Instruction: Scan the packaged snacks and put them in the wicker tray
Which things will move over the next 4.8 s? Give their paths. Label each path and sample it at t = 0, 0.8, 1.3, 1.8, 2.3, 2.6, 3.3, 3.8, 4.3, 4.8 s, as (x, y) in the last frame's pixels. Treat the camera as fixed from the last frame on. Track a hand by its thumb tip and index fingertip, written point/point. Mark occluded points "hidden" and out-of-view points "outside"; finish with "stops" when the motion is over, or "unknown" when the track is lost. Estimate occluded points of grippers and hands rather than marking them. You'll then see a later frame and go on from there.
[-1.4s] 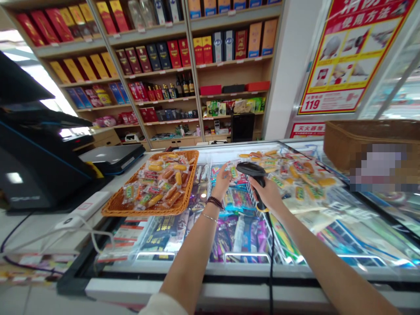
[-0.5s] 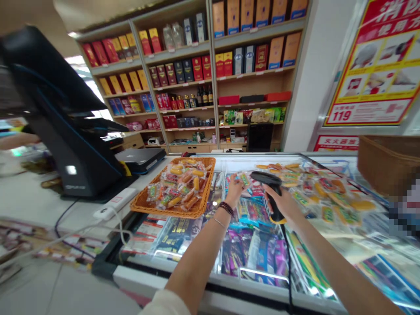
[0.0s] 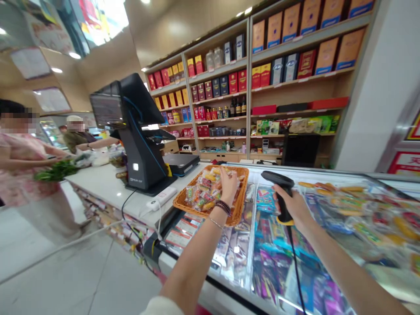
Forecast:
black and yellow barcode scanner: (282, 186) outside (395, 212) (333, 213) (324, 216) (324, 216) (323, 215) stops
clear-wrapped snack with green label: hidden (357, 210) (321, 210) (279, 194) stops
right hand: (272, 185)/(277, 193) (408, 206)/(411, 219) (375, 208)/(384, 225) (323, 217)/(334, 234) (316, 222)/(330, 239) stops

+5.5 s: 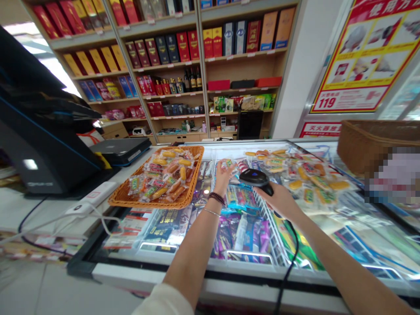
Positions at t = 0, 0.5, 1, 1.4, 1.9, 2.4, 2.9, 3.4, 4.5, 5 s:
black and yellow barcode scanner: (257, 179) (262, 172) (244, 157) (322, 158) (308, 162) (272, 170) (264, 172) stops
clear-wrapped yellow snack: hidden hidden hidden hidden (262, 157) (239, 166) (234, 166) (236, 165) (236, 165) (231, 166)
left hand: (237, 163)/(228, 162) (228, 159)/(222, 161) unknown
right hand: (254, 187)/(261, 194) (254, 172)/(258, 181) (236, 157)/(237, 163) (312, 154)/(311, 163) (300, 159)/(300, 170) (264, 170)/(267, 183) (256, 176)/(262, 190) (253, 179)/(261, 191) (253, 179)/(261, 191) (254, 175)/(261, 188)

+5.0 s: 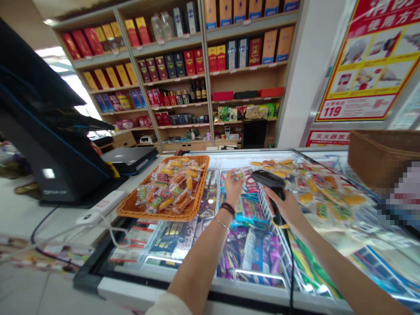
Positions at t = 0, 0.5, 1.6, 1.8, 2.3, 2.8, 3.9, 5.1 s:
black and yellow barcode scanner: (272, 185) (258, 167) (298, 183) (288, 184) (283, 182) (282, 182) (281, 183) (279, 184)
left hand: (247, 177)/(237, 171) (203, 152)/(199, 149) unknown
right hand: (263, 187)/(270, 200) (250, 168)/(253, 176) (288, 181)/(293, 191) (279, 184)/(284, 195) (274, 186)/(280, 199) (274, 187)/(281, 201) (273, 188)/(280, 201) (271, 189)/(279, 203)

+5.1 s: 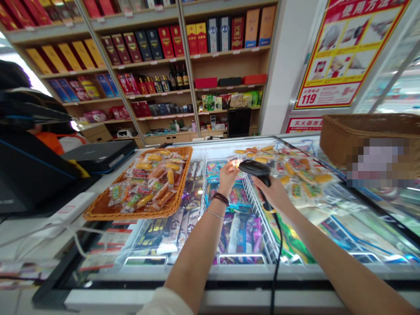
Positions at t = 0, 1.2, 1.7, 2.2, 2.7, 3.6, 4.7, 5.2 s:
black and yellow barcode scanner: (258, 171) (223, 157) (301, 156) (288, 158) (259, 167) (245, 172) stops
clear-wrapped yellow snack: hidden hidden hidden (259, 157) (228, 169) (220, 167) stops
right hand: (251, 176)/(259, 188) (214, 158)/(220, 166) (295, 151)/(295, 161) (281, 156)/(282, 167) (252, 169)/(256, 179) (239, 178)/(246, 188) stops

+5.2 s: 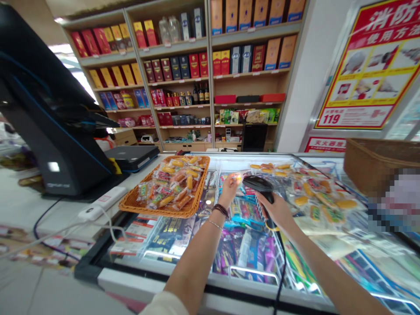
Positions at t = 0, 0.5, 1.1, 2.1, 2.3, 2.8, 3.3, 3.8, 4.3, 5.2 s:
black and yellow barcode scanner: (261, 186) (259, 175) (306, 180) (274, 185) (274, 185) (269, 188) (269, 189) (269, 188) (268, 187) (318, 181)
clear-wrapped yellow snack: (235, 179) (200, 160) hidden hidden hidden hidden hidden hidden hidden hidden
clear-wrapped orange snack: hidden hidden (266, 184) (247, 178) (248, 177) (245, 177) (246, 178) (246, 178) hidden hidden
left hand: (243, 180)/(238, 177) (205, 153)/(204, 152) (269, 187)/(267, 183) (254, 179)/(250, 177) (257, 181)/(252, 177) (251, 182)/(247, 176) (255, 182)/(249, 176) (255, 183)/(250, 176) unknown
right hand: (255, 192)/(262, 204) (250, 176)/(255, 187) (295, 178)/(298, 186) (267, 189)/(272, 201) (265, 190)/(271, 202) (262, 193)/(270, 206) (261, 193)/(269, 206) (262, 193)/(270, 207) (259, 189)/(265, 202) (305, 179)/(310, 188)

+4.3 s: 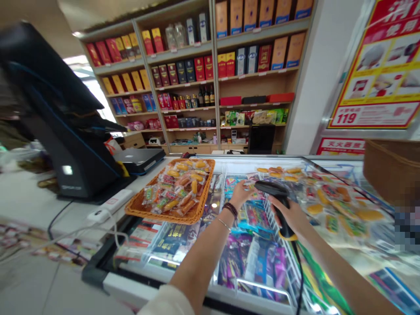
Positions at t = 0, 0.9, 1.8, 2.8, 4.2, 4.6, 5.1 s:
black and yellow barcode scanner: (276, 193) (333, 189) (285, 191) (280, 193) (245, 178) (304, 188) (368, 214)
clear-wrapped yellow snack with green label: hidden hidden (261, 195) (253, 187) (195, 168) hidden hidden
right hand: (266, 195)/(273, 209) (318, 186)/(323, 196) (277, 190)/(281, 202) (272, 198)/(279, 214) (236, 180)/(243, 190) (292, 187)/(298, 199) (348, 208)/(354, 225)

